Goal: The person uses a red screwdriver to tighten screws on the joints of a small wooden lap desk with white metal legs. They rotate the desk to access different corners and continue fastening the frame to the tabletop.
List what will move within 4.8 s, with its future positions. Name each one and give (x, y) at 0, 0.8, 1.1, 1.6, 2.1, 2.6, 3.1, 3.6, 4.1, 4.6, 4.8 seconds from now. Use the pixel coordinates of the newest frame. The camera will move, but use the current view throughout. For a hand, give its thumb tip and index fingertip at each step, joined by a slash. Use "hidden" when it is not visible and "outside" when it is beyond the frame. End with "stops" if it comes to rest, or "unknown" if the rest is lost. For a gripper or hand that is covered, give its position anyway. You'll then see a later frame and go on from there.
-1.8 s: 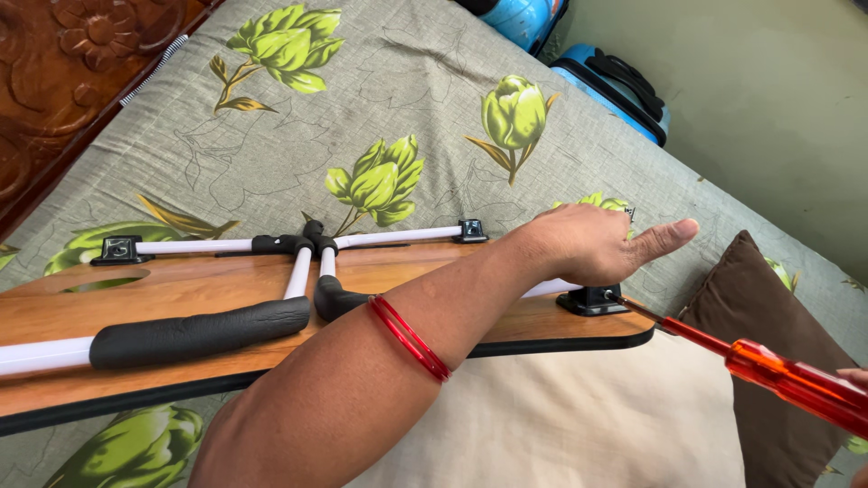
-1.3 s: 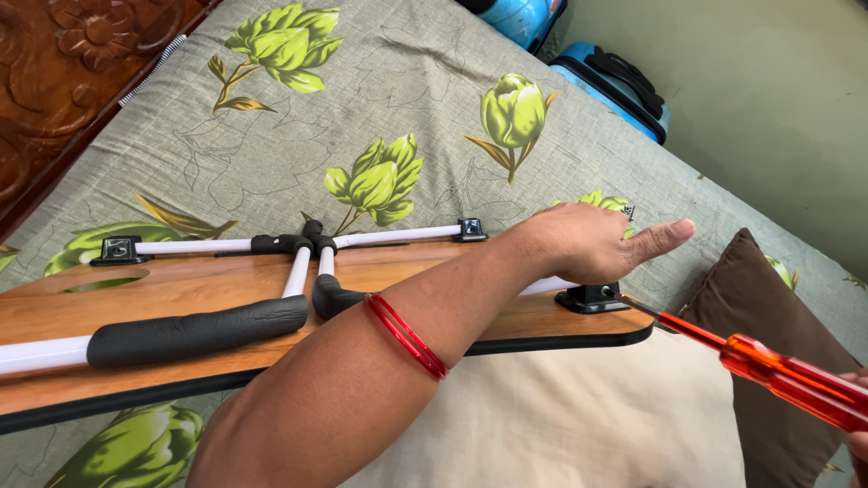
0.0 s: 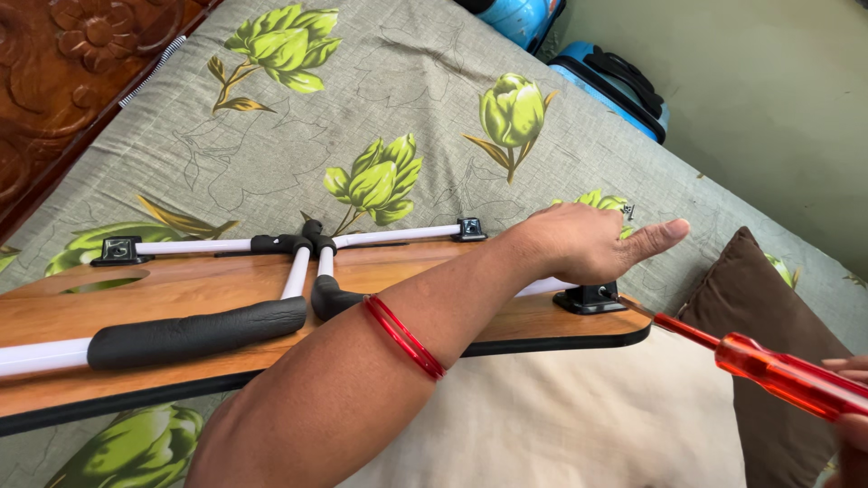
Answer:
wooden lap desk with white folding legs: (302, 305) (295, 313) (284, 333) (258, 362) (251, 365) (237, 362) (266, 376) (299, 329) (277, 331) stops
left hand: (683, 237)/(603, 257) (559, 272)/(596, 283) (589, 298)/(591, 300) (546, 399)/(559, 345) (501, 434)/(538, 379) (509, 440)/(514, 398) (540, 431)/(526, 402) (509, 399)/(510, 404) (496, 399)/(497, 398) (500, 394)/(497, 396) (497, 401)/(497, 401)
right hand: (830, 408)/(833, 395) (828, 443)/(821, 413) (821, 471)/(816, 442) outside outside outside outside outside outside outside outside

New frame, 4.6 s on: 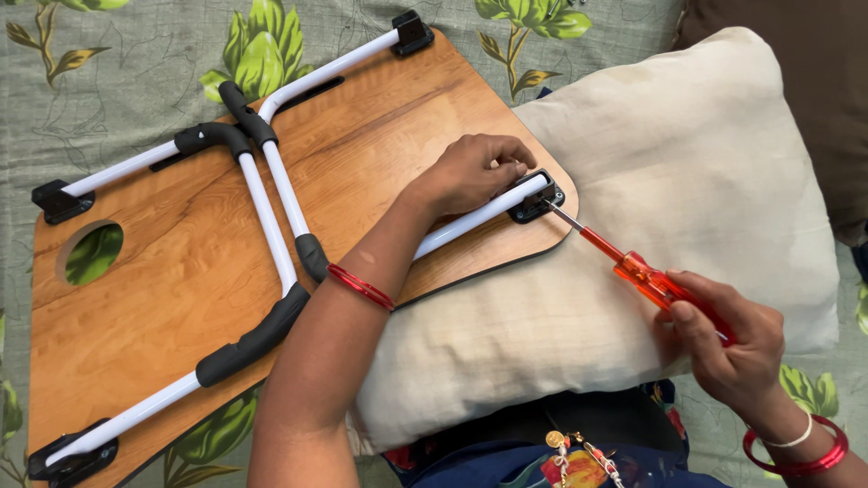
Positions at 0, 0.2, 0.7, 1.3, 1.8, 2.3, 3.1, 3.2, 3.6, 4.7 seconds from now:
wooden lap desk with white folding legs: (285, 237) (284, 238) (284, 238) (287, 249) (287, 249) (287, 249) (287, 260) (287, 258) (285, 255) (284, 224)
left hand: (522, 171)/(521, 174) (521, 179)/(523, 179) (521, 178)/(520, 182) (510, 162)/(505, 169) (510, 192)/(494, 167) (546, 270)/(530, 170) (531, 235)/(552, 193) (539, 235)/(560, 200) (549, 221)/(551, 219) (576, 109)/(560, 77)
right hand: (676, 303)/(671, 276) (662, 308)/(664, 282) (661, 308)/(667, 281) (658, 312)/(665, 287) (663, 317)/(670, 289) (661, 321)/(672, 292) (727, 307)/(730, 280) (737, 297)/(735, 273) (760, 249)/(740, 236) (686, 138)/(673, 119)

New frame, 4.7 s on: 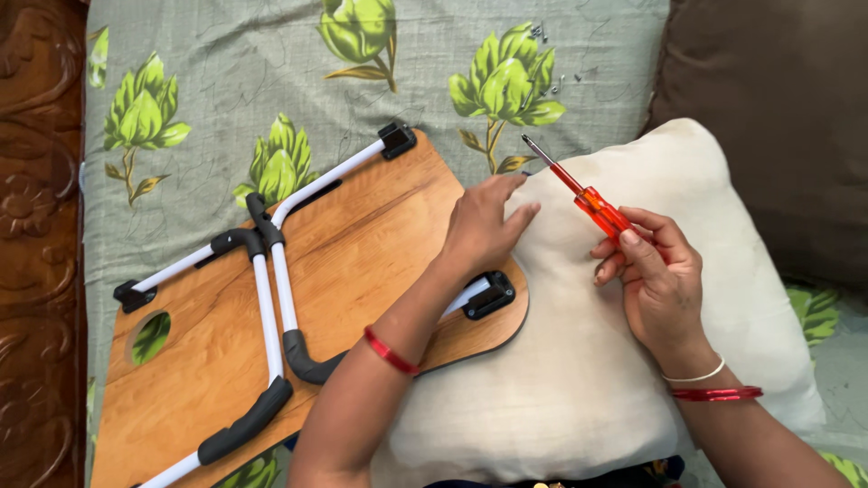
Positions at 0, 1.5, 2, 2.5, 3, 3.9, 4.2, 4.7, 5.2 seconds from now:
wooden lap desk with white folding legs: (279, 319) (177, 362) (119, 342) (186, 353) (234, 339) (252, 341) (247, 327) stops
left hand: (534, 206)/(520, 177) (459, 398)/(462, 274) (399, 344)/(380, 194) (389, 323)/(369, 235) (429, 365)/(432, 272) (460, 334)/(437, 257) (474, 292)/(440, 240) (482, 115)/(473, 104) (491, 103)/(491, 94)
right hand: (631, 233)/(620, 214) (593, 237)/(575, 217) (574, 225)/(560, 212) (592, 190)/(579, 177) (514, 190)/(506, 175) (493, 153)/(492, 134) (547, 133)/(540, 122) (648, 144)/(626, 136) (635, 145)/(616, 137)

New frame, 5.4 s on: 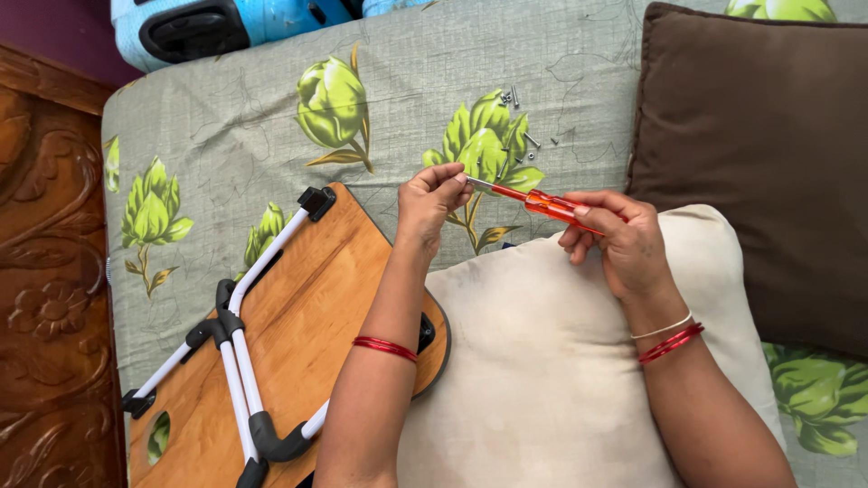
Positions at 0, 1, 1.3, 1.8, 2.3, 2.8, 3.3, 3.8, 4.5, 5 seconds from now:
wooden lap desk with white folding legs: (251, 390) (251, 390) (234, 408) (233, 411) (225, 412) (213, 425) stops
left hand: (461, 175)/(462, 166) (375, 303)/(376, 279) (350, 332)/(378, 301) (359, 329)/(382, 305) (365, 323)/(382, 304) (392, 338)/(411, 314) (421, 356)/(431, 340) (419, 353)/(425, 342) (401, 353)/(424, 337) (402, 344)/(417, 338)
right hand: (581, 207)/(566, 199) (570, 216)/(572, 202) (556, 255)/(556, 253) (380, 261)/(375, 259) (399, 259)/(388, 261) (374, 295)/(352, 301) (342, 306)/(320, 313) (310, 294)/(314, 303) (313, 324)/(307, 335) (297, 323)/(322, 333)

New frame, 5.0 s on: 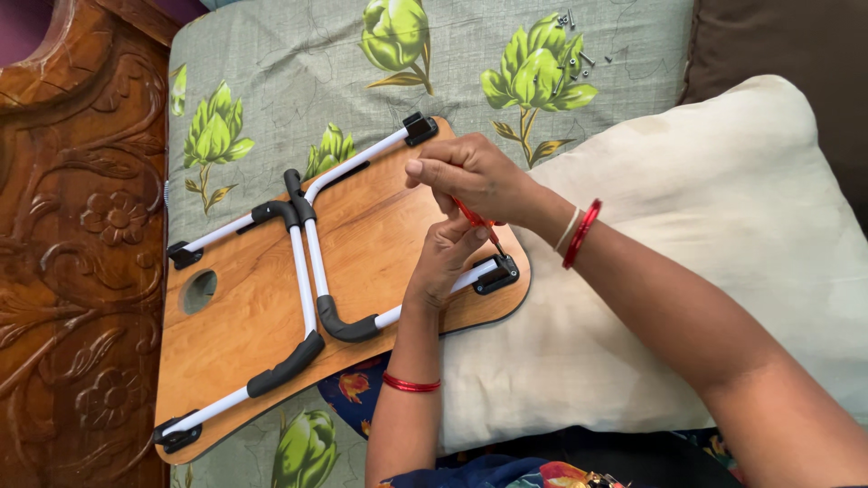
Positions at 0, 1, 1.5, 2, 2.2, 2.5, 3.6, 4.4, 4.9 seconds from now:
left hand: (485, 227)/(496, 228) (496, 235)/(501, 230) (494, 238)/(497, 236) (500, 242)/(505, 233) stops
right hand: (413, 166)/(427, 188) (428, 190)/(463, 177) (405, 170)/(416, 183) (431, 169)/(423, 200) (425, 151)/(420, 170) (410, 170)/(415, 168) (421, 195)/(476, 183) (438, 177)/(452, 141) (438, 186)/(443, 145)

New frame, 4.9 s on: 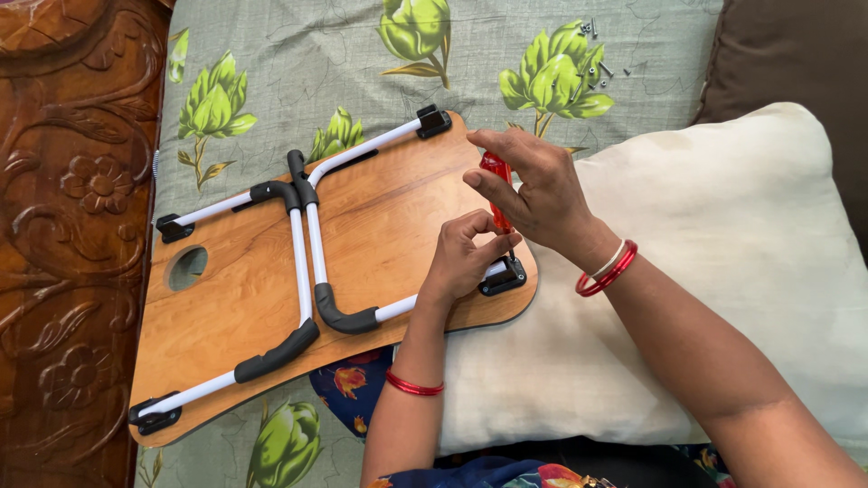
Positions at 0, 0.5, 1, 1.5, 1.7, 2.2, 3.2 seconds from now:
left hand: (517, 237)/(505, 240) (516, 235)/(514, 236) (517, 235)/(511, 236) (517, 235)/(514, 237) (516, 235)/(514, 236) (515, 236)/(516, 236) (521, 245)/(524, 239)
right hand: (465, 178)/(473, 136) (471, 167)/(483, 123) (478, 160)/(490, 122) (483, 158)/(496, 121) (484, 156)/(499, 119) (487, 156)/(500, 120) (464, 150)/(454, 168)

